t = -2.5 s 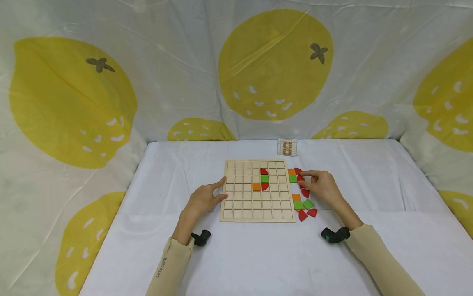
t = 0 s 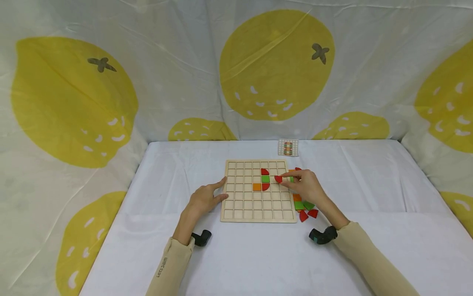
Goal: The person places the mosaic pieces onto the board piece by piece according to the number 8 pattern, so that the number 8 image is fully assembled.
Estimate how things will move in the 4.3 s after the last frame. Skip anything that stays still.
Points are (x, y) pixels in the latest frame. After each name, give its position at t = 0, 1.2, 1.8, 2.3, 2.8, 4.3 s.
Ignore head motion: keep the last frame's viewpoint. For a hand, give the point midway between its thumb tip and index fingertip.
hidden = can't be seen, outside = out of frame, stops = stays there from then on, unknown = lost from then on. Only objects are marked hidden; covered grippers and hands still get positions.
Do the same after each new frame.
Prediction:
red quarter-circle mosaic piece: (279, 179) (250, 187) stops
right hand: (277, 181) (247, 188) (245, 188) (245, 187) (248, 187) (293, 181)

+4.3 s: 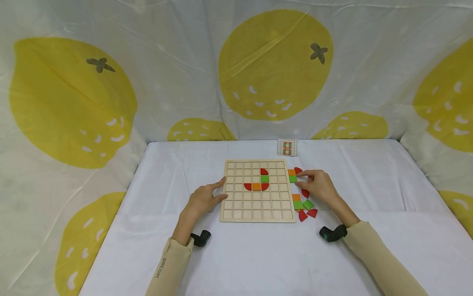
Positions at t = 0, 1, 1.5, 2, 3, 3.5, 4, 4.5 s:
green square mosaic piece: (293, 179) (293, 181) (287, 178) (264, 178) (249, 178) stops
right hand: (292, 181) (292, 183) (285, 180) (260, 179) (245, 179) (244, 179) (244, 179) (262, 177)

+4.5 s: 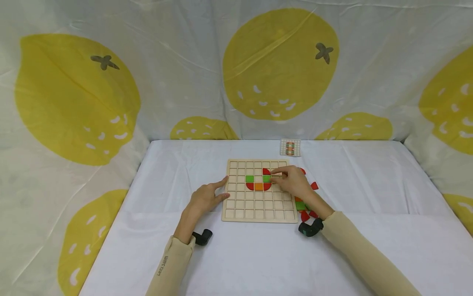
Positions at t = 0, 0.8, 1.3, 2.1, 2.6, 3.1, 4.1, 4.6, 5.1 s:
red quarter-circle mosaic piece: (303, 171) (303, 171) (301, 171) (302, 171) (304, 175) (303, 172) (259, 171) (251, 171) (250, 171)
right hand: (265, 177) (295, 173) (298, 172) (296, 173) (300, 176) (299, 173) (254, 173) (246, 171) (246, 171)

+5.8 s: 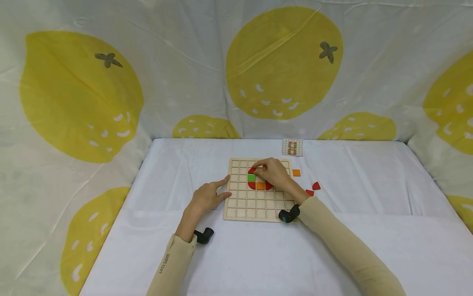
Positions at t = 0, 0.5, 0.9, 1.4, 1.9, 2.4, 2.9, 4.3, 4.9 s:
orange square mosaic piece: (296, 173) (296, 173) (296, 173) (296, 173) (296, 173) (297, 174) (297, 174) (263, 171) (261, 170)
right hand: (248, 170) (256, 169) (279, 172) (291, 175) (294, 174) (295, 175) (296, 175) (260, 171) (258, 171)

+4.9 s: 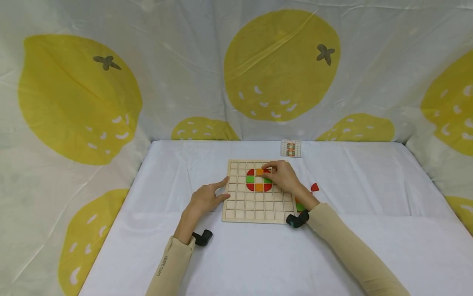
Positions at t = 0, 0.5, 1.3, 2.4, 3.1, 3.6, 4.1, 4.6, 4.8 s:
red quarter-circle mosaic piece: (315, 187) (315, 187) (315, 187) (315, 187) (316, 188) (317, 190) (318, 191) (305, 189) (295, 191)
right hand: (257, 172) (255, 173) (263, 172) (311, 188) (313, 189) (315, 191) (316, 192) (302, 193) (291, 195)

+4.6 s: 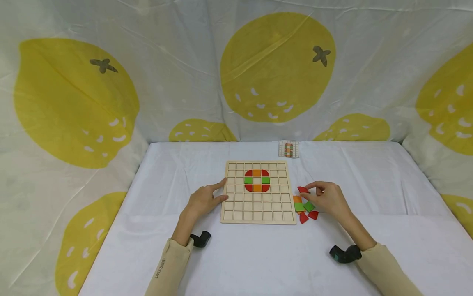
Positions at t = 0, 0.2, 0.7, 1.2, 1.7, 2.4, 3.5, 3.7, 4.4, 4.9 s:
red quarter-circle mosaic piece: (302, 189) (292, 191) (270, 196) (268, 195) stops
right hand: (300, 193) (289, 195) (266, 200) (263, 199) (264, 199) (263, 199) (299, 200) (297, 201) (298, 198) (297, 196)

